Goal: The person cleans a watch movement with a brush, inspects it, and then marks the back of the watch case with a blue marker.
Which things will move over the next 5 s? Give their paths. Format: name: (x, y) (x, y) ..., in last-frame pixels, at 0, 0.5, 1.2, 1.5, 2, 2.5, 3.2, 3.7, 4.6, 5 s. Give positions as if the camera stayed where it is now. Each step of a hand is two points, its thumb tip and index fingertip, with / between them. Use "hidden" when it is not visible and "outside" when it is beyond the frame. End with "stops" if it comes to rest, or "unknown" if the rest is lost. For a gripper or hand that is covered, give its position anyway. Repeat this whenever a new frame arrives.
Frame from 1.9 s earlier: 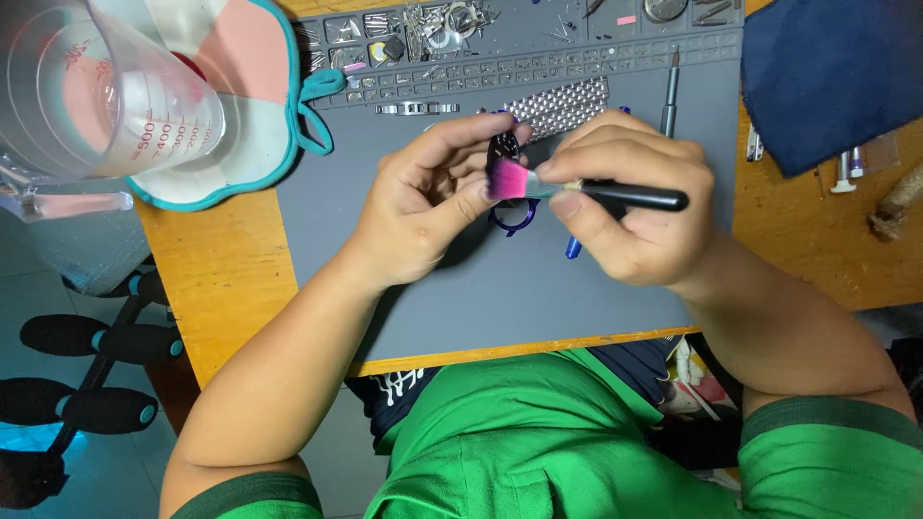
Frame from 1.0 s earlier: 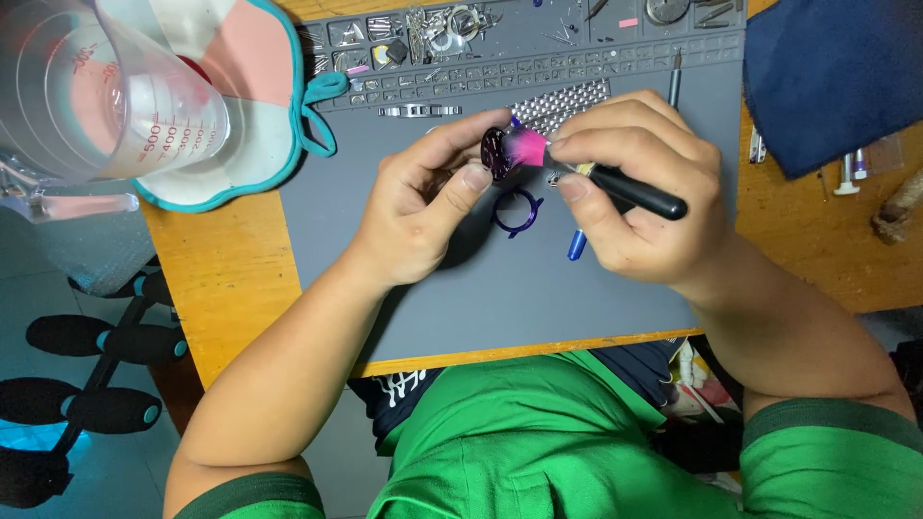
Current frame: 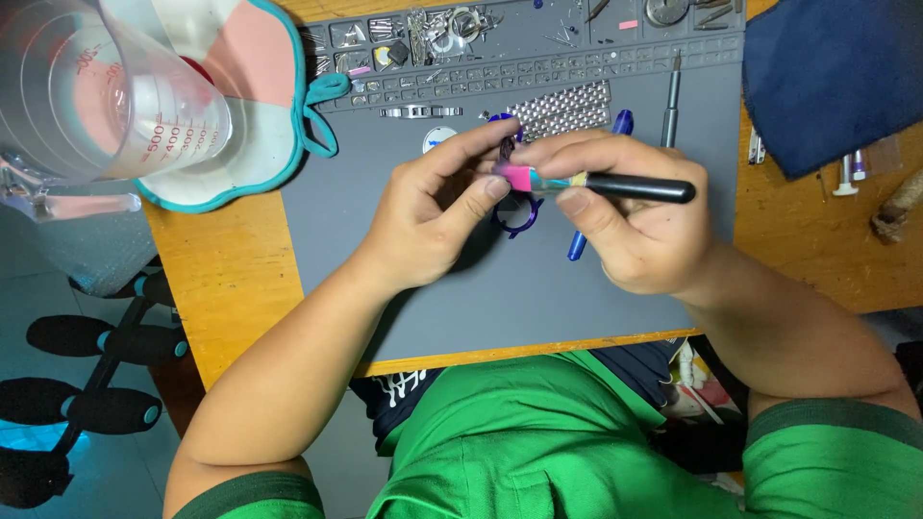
pink-bristled brush with black handle: (591, 183) (613, 157) (591, 185) (594, 192) (578, 186) (590, 158) (575, 170) (564, 189) (645, 210) (674, 212)
dark round watch dial: (506, 153) (511, 163) (505, 163) (517, 176) (505, 153) (503, 162) (495, 168) (494, 169) (506, 200) (512, 204)
left hand: (502, 184)/(512, 128) (503, 188)/(509, 126) (495, 182)/(509, 126) (506, 194)/(521, 138) (500, 181)/(503, 120) (502, 192)/(505, 132) (500, 189)/(492, 126) (505, 191)/(494, 135) (522, 229)/(463, 192) (526, 240)/(466, 192)
right hand: (569, 186)/(550, 164) (588, 156)/(568, 150) (561, 182)/(553, 176) (566, 193)/(553, 168) (550, 188)/(541, 169) (565, 159)/(555, 148) (536, 175)/(543, 157) (535, 185)/(537, 169) (616, 208)/(621, 185) (648, 217)/(655, 184)

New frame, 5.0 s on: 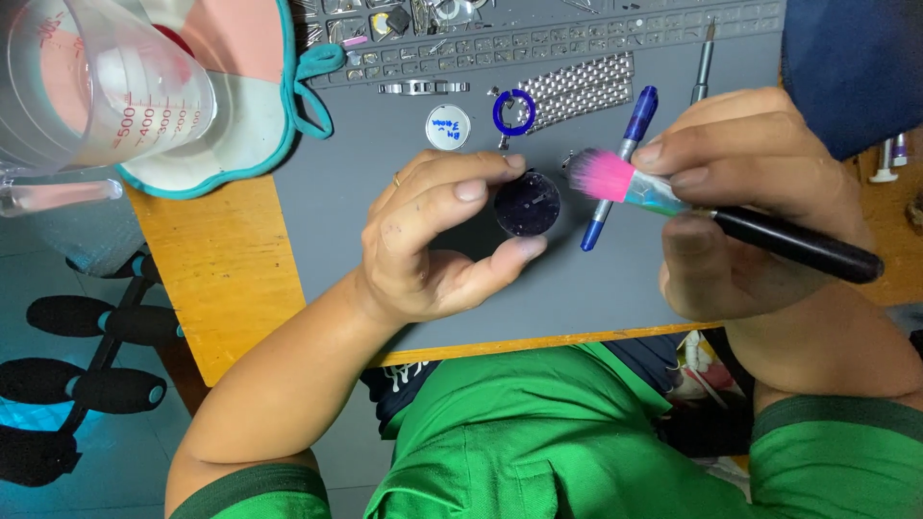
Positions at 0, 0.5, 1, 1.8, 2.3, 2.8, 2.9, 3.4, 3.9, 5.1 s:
pink-bristled brush with black handle: (717, 219) (722, 235) (727, 248) (638, 235) (641, 194) (636, 179) (655, 191) (630, 194) (619, 243) (755, 52)
dark round watch dial: (526, 203) (534, 204) (536, 211) (515, 193) (508, 166) (514, 164) (521, 171) (522, 167) (526, 170) (497, 146)
left hand: (540, 241)/(476, 192) (546, 238)/(482, 202) (552, 248)/(488, 203) (494, 201)/(522, 151) (481, 157)/(529, 123) (491, 173)/(526, 120) (492, 175)/(528, 120) (495, 176)/(529, 122) (501, 175)/(531, 127) (464, 160)/(494, 101)
right hand: (687, 224)/(694, 184) (690, 238)/(701, 210) (685, 259)/(697, 226) (603, 228)/(603, 211) (588, 189)/(596, 171) (597, 175)/(604, 158) (609, 184)/(616, 169) (585, 191)/(593, 173) (572, 242)/(575, 211) (721, 82)/(752, 38)

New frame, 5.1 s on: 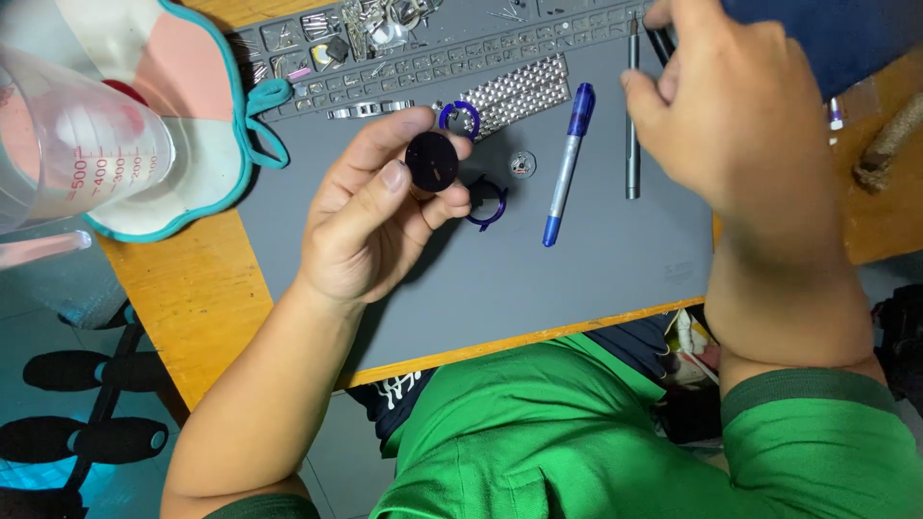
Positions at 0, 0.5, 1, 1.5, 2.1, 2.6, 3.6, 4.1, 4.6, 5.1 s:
pink-bristled brush with black handle: (662, 48) (656, 65) (649, 87) stops
dark round watch dial: (431, 161) (369, 130) (426, 153) (441, 166) (446, 168) (444, 193) (442, 216) (440, 210) (437, 204) (432, 183)
grey precision screwdriver: (633, 115) (628, 99) (485, 236) (479, 238) (480, 235) (482, 238) (501, 234) (528, 237) (522, 225) (531, 209)
left hand: (401, 177)/(424, 120) (336, 150)/(358, 111) (386, 168)/(418, 153) (405, 182)/(435, 165) (412, 188)/(434, 167) (423, 221)/(423, 181) (441, 256)/(383, 169) (437, 252)/(378, 168) (434, 247)/(383, 159) (423, 218)/(432, 152)
right hand: (644, 77)/(664, 33) (632, 113)/(624, 43) (486, 270)/(483, 275) (487, 272)/(483, 280) (487, 268)/(482, 277) (487, 262)/(477, 273) (500, 243)/(521, 230) (496, 242)/(509, 209) (495, 228)/(494, 207) (501, 205)/(495, 183)

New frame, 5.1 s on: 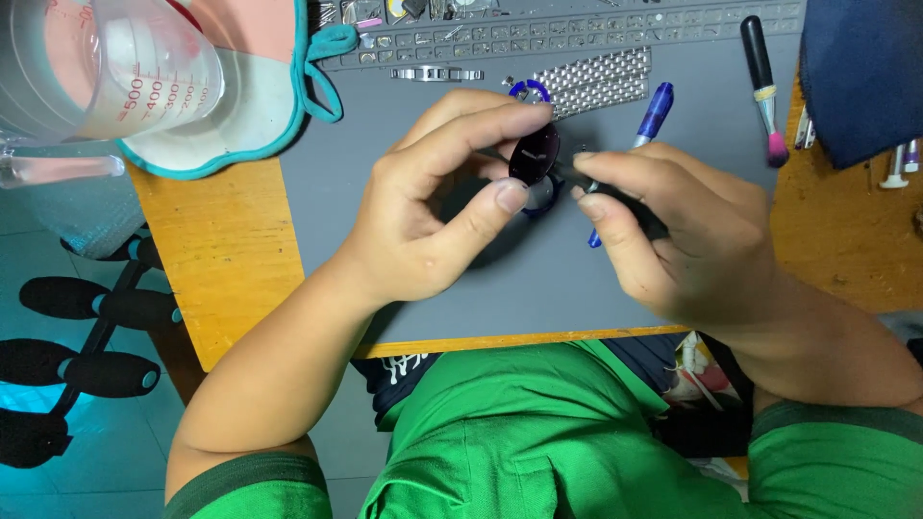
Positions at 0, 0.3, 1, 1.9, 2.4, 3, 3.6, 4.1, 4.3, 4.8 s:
dark round watch dial: (534, 154) (550, 149) (538, 140) (543, 142) (679, 96) (525, 13) (518, 106) (529, 163) (539, 171) (558, 206)
grey precision screwdriver: (623, 199) (632, 191) (615, 176) (616, 174) (658, 157) (485, 105) (476, 135) (499, 152) (507, 159) (529, 176)
blue and silver marker pen: (636, 150) (636, 150) (636, 150) (636, 150) (636, 150) (636, 150) (667, 171) (734, 78) (694, 65) outside
left hand: (517, 190)/(539, 120) (528, 178)/(547, 119) (524, 166)/(534, 117) (529, 166)/(546, 106) (581, 240)/(586, 143) (494, 128)/(508, 101) (486, 143)/(507, 123) (504, 182)/(529, 168) (501, 182)/(530, 162) (525, 174)/(558, 160)
right hand: (587, 190)/(590, 165) (612, 188)/(629, 168) (615, 175)/(629, 171) (606, 180)/(614, 156) (633, 175)/(635, 128) (683, 155)/(645, 140) (660, 189)/(658, 165) (712, 87)/(694, 66) (672, 81)/(661, 68) (874, 143)/(884, 97)

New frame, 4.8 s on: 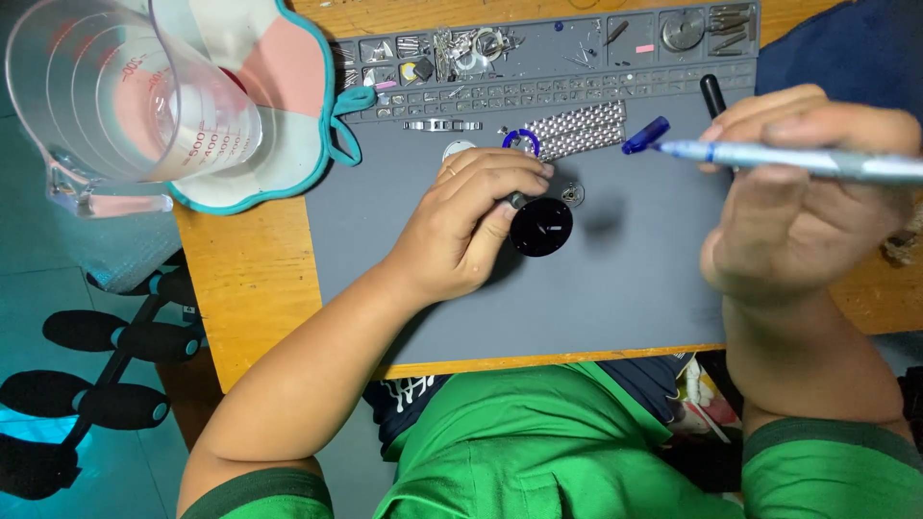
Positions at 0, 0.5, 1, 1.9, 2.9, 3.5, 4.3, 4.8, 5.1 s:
blue and silver marker pen: (822, 163) (753, 309) (734, 309) (738, 319) (713, 333) (725, 324) (720, 327) (718, 331) (729, 323)
right hand: (768, 169)/(782, 136) (681, 311)/(693, 275) (659, 309)/(672, 276) (670, 317)/(683, 284) (654, 330)/(657, 294) (658, 323)/(665, 288) (654, 324)/(661, 289) (654, 324)/(661, 290) (660, 321)/(669, 287)

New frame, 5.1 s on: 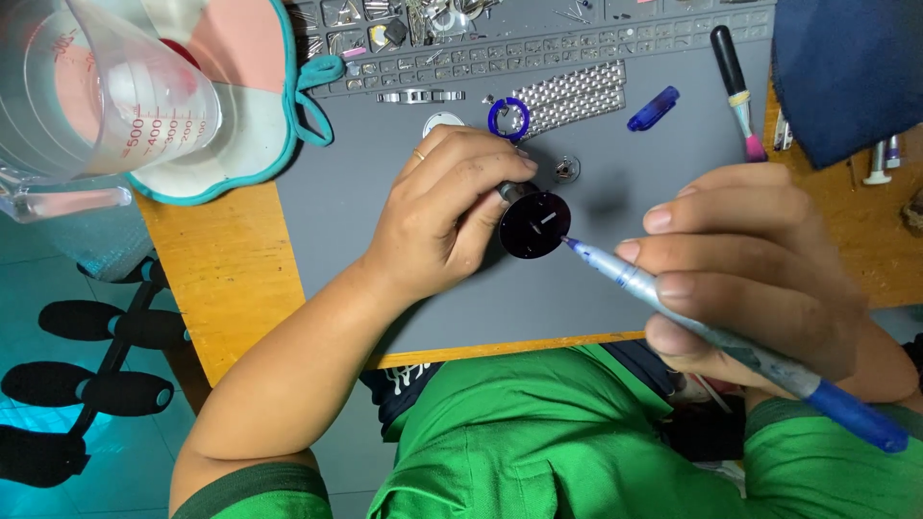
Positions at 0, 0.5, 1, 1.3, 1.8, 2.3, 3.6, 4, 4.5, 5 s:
blue and silver marker pen: (736, 343) (724, 350) (725, 349) (734, 343) (736, 347) (737, 347) (735, 343) (723, 350) stops

